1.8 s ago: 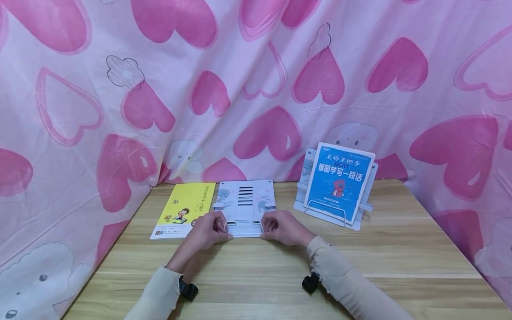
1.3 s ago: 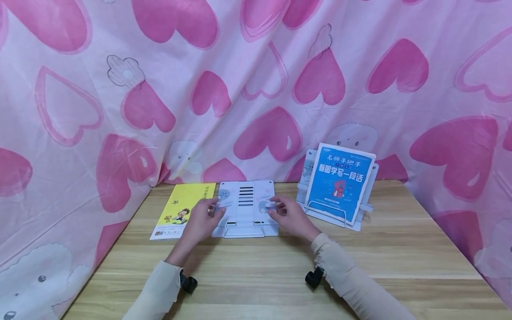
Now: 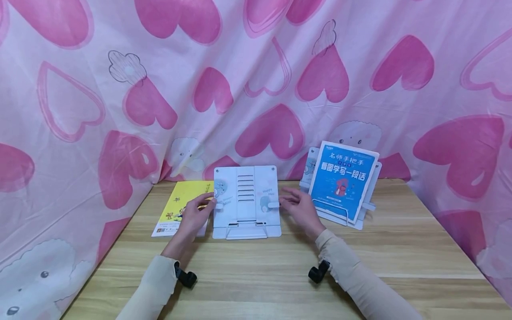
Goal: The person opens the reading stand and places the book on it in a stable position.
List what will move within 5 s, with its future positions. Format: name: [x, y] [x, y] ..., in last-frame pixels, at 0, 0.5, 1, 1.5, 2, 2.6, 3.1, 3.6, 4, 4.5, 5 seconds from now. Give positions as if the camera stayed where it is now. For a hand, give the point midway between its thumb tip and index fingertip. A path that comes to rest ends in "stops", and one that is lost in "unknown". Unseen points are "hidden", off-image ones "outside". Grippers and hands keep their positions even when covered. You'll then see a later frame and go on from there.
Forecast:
left hand: [214, 197] [214, 194] [212, 193] [210, 193] [216, 189] [222, 180] [225, 174] [241, 196] [245, 198] [240, 195] [240, 197]
right hand: [281, 194] [279, 196] [279, 198] [277, 207] [267, 217] [255, 223] [252, 221] [266, 222] [263, 225] [262, 219] [254, 222]

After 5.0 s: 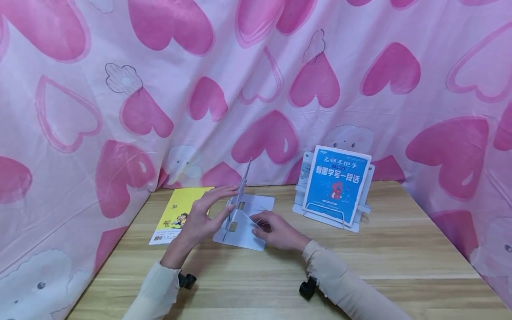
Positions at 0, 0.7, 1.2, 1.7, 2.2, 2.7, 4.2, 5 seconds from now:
white folding reading stand: [239, 212] [239, 214] [237, 212] [237, 212] [243, 209] [245, 203] [248, 200] [245, 196]
left hand: [235, 201] [239, 201] [233, 194] [234, 198] [230, 197] [224, 197] [218, 203] [215, 205]
right hand: [251, 226] [249, 226] [231, 235] [226, 231] [240, 233] [261, 225] [280, 206] [278, 207]

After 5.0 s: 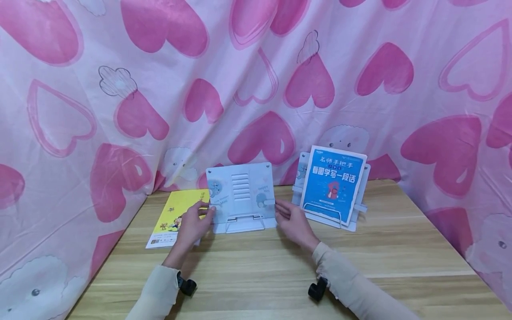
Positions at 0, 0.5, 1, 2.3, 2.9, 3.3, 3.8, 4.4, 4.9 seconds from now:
yellow book: [180, 217] [180, 217] [180, 217] [180, 217] [181, 216] [181, 217] [180, 213] [176, 203] [180, 189]
left hand: [212, 207] [218, 209] [219, 209] [174, 220] [162, 221] [158, 220] [155, 216] [149, 207] [155, 201]
right hand: [275, 208] [274, 200] [276, 199] [212, 240] [199, 240] [197, 239] [197, 239] [200, 229] [210, 214]

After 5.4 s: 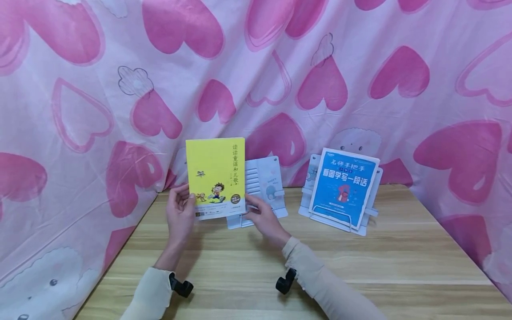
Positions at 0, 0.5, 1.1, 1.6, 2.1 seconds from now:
yellow book: [217, 179] [238, 167] [251, 162] [248, 169] [250, 182]
left hand: [190, 191] [214, 183] [228, 177] [228, 185] [230, 196]
right hand: [244, 204] [269, 193] [278, 187] [278, 190] [278, 192]

